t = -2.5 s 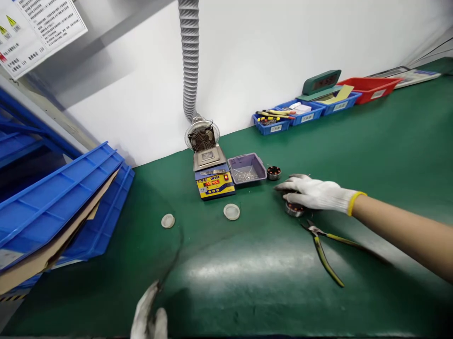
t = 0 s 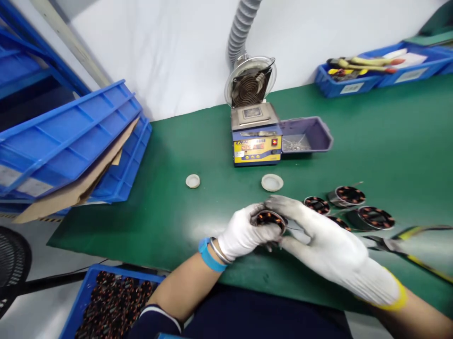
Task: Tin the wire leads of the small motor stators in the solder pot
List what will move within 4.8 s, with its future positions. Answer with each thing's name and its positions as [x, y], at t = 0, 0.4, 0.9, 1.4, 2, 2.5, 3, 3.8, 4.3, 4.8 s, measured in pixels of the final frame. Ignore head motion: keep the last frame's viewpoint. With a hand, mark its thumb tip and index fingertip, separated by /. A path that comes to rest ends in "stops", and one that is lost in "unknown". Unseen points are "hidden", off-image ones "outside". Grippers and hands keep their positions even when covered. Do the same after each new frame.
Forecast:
small copper-wound motor stator: [269, 223] [293, 224] [294, 233] [295, 234] [282, 177] [287, 167] [276, 113] [257, 81] [252, 135] [246, 190]
left hand: [293, 233]/[282, 220] [254, 205]/[249, 211] [252, 203]/[248, 211] [279, 230]/[265, 237] [275, 217]/[266, 224] [280, 222]/[273, 226] [285, 232]/[276, 219] [290, 244]/[275, 231] [288, 242]/[271, 236] [306, 275]/[292, 248]
right hand: [279, 229]/[269, 203] [296, 234]/[294, 211] [299, 236]/[291, 219] [303, 236]/[295, 217] [286, 187]/[280, 178] [286, 174]/[281, 167] [275, 117]/[278, 109] [244, 87]/[271, 81] unknown

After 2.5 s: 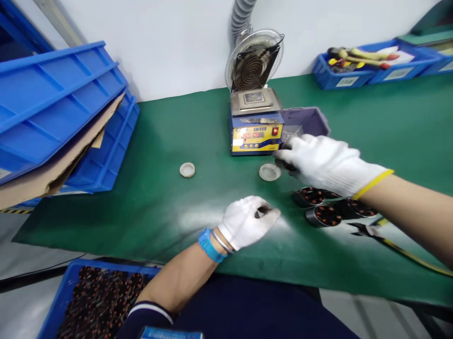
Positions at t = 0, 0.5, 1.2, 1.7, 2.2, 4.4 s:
small copper-wound motor stator: [286, 156] [283, 97] [264, 58] [254, 118] [245, 179] [221, 198]
copper-wound motor stator: [309, 197] [309, 197] [309, 197] [309, 197] [309, 197] [265, 211]
left hand: [278, 212]/[270, 215] [280, 220]/[270, 208] [283, 231]/[268, 220] [281, 230]/[264, 224] [302, 261]/[288, 236] [270, 198]/[271, 208]
right hand: [283, 164]/[278, 157] [281, 101]/[283, 93] [249, 63]/[277, 61] unknown

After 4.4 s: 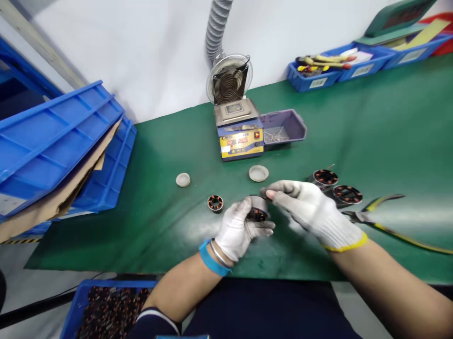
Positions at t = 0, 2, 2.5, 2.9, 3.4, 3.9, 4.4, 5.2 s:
copper-wound motor stator: [256, 211] [269, 259] [273, 258] [287, 257] [306, 254] [307, 250] [309, 263] [305, 259]
left hand: [251, 196]/[259, 207] [292, 249]/[279, 248] [296, 257]/[286, 251] [310, 271]/[299, 233] [324, 289]/[297, 226] [322, 271]/[298, 262] [292, 232]/[275, 246] [286, 236]/[270, 248]
right hand: [261, 193]/[266, 195] [357, 282]/[348, 228] [342, 271]/[341, 225] unknown

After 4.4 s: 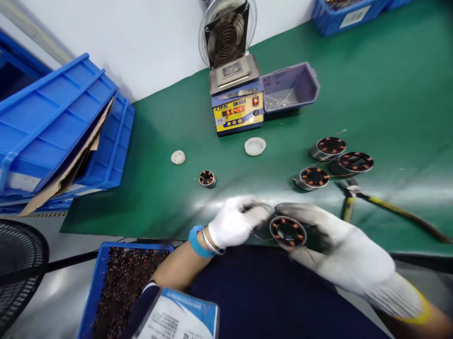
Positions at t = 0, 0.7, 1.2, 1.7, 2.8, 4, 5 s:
copper-wound motor stator: [288, 232] [287, 229] [311, 161] [279, 143] [283, 92] [297, 41] [326, 203]
left hand: [269, 203]/[254, 216] [262, 207]/[247, 218] [264, 191]/[255, 202] [272, 202]/[263, 208] [279, 215]/[270, 218] [272, 211]/[264, 210] [390, 230]/[336, 163]
right hand: [285, 238]/[279, 213] [281, 235]/[276, 213] [310, 147]/[297, 153] [265, 150]/[272, 138] [262, 108]/[268, 83] [290, 12]/[278, 31] [338, 224]/[324, 184]

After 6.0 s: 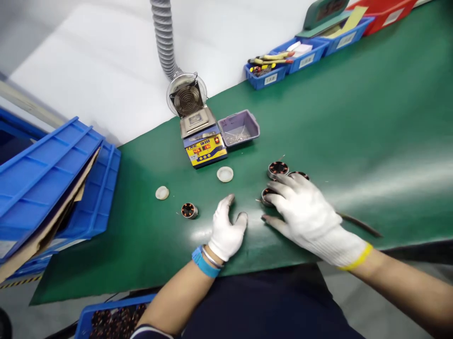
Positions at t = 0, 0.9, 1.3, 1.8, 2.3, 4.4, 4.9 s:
copper-wound motor stator: [269, 197] [234, 215] [235, 215] [235, 248] [234, 229] [256, 220] [259, 227]
left hand: [244, 214]/[235, 197] [243, 216]/[239, 215] [246, 220]/[229, 204] [232, 211]/[235, 223] [220, 209]/[231, 207] [246, 230]/[241, 230] [221, 217]/[218, 223]
right hand: [268, 210]/[269, 201] [244, 211]/[253, 215] [249, 212]/[253, 218] [238, 230]/[239, 231] [237, 226]/[244, 223] unknown

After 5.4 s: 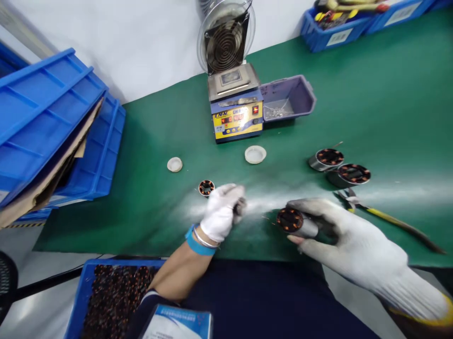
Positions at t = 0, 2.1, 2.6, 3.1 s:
copper-wound motor stator: [296, 223] [269, 148] [261, 138] hidden
left hand: [254, 184]/[241, 202] [301, 232]/[277, 233] [302, 233]/[278, 232] [299, 233]/[278, 221]
right hand: [290, 231]/[286, 206] [263, 155]/[263, 138] [253, 151]/[265, 147] [222, 59]/[239, 51]

